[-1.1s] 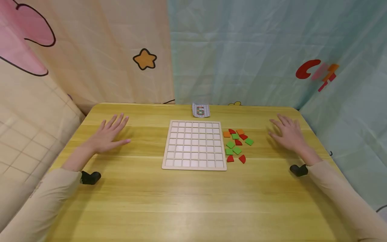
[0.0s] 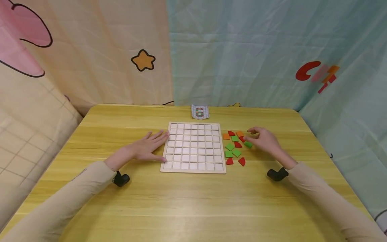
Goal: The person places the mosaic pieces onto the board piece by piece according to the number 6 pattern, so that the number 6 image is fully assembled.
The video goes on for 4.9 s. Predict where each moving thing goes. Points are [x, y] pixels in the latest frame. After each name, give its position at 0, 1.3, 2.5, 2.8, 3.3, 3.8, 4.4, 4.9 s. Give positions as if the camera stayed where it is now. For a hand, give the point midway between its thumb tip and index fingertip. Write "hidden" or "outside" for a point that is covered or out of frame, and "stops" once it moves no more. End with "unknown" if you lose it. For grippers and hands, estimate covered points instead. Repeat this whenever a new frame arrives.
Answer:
red quarter-circle tile: [242, 139] [242, 135] [204, 129] [196, 129] [188, 131] stops
right hand: [245, 135] [244, 137] [204, 131] [196, 131] [186, 131] [186, 132] [185, 132] [195, 129]

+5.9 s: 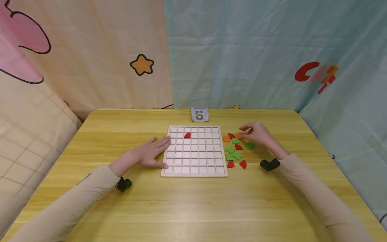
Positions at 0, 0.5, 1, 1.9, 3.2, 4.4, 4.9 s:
orange square tile: [239, 136] [240, 137] [240, 137] [236, 131] [202, 133] [194, 135] [194, 135]
right hand: [239, 133] [240, 136] [240, 137] [236, 132] [201, 135] [193, 135] [193, 135]

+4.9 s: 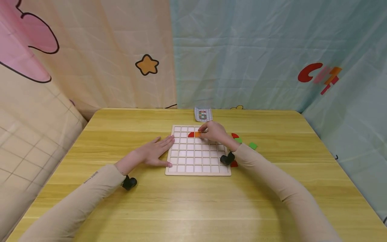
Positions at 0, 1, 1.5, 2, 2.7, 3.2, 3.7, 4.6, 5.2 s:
red quarter-circle tile: [235, 136] [235, 136] [235, 136] [234, 135] [234, 134] [233, 134] [233, 130] [217, 130] [209, 132]
right hand: [197, 134] [229, 129] [233, 134] [233, 135] [232, 135] [231, 135] [230, 132] [215, 132] [206, 134]

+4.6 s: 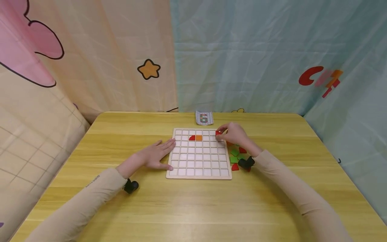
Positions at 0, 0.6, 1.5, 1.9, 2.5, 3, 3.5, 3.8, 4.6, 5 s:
red quarter-circle tile: [218, 133] [210, 135] [205, 137] stops
right hand: [215, 135] [207, 137] [203, 139] [204, 138] [218, 134] [236, 135] [249, 142] [254, 145] [255, 151] [255, 151]

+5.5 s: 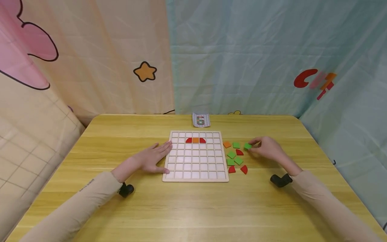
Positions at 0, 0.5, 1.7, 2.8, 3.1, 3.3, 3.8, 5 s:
green square tile: [247, 146] [234, 142] [199, 141] [189, 144] stops
right hand: [248, 147] [234, 144] [199, 143] [187, 146] [187, 147] [187, 147] [187, 147] [223, 140]

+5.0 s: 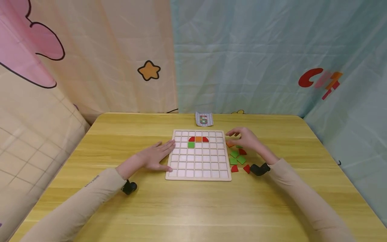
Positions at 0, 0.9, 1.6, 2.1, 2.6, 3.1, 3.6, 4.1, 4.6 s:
orange square tile: [230, 144] [230, 144] [231, 144] [230, 141] [222, 141] [210, 143] [198, 145] [194, 148] [191, 150]
right hand: [226, 139] [230, 144] [231, 146] [230, 142] [221, 142] [210, 144] [199, 147] [194, 150] [191, 151]

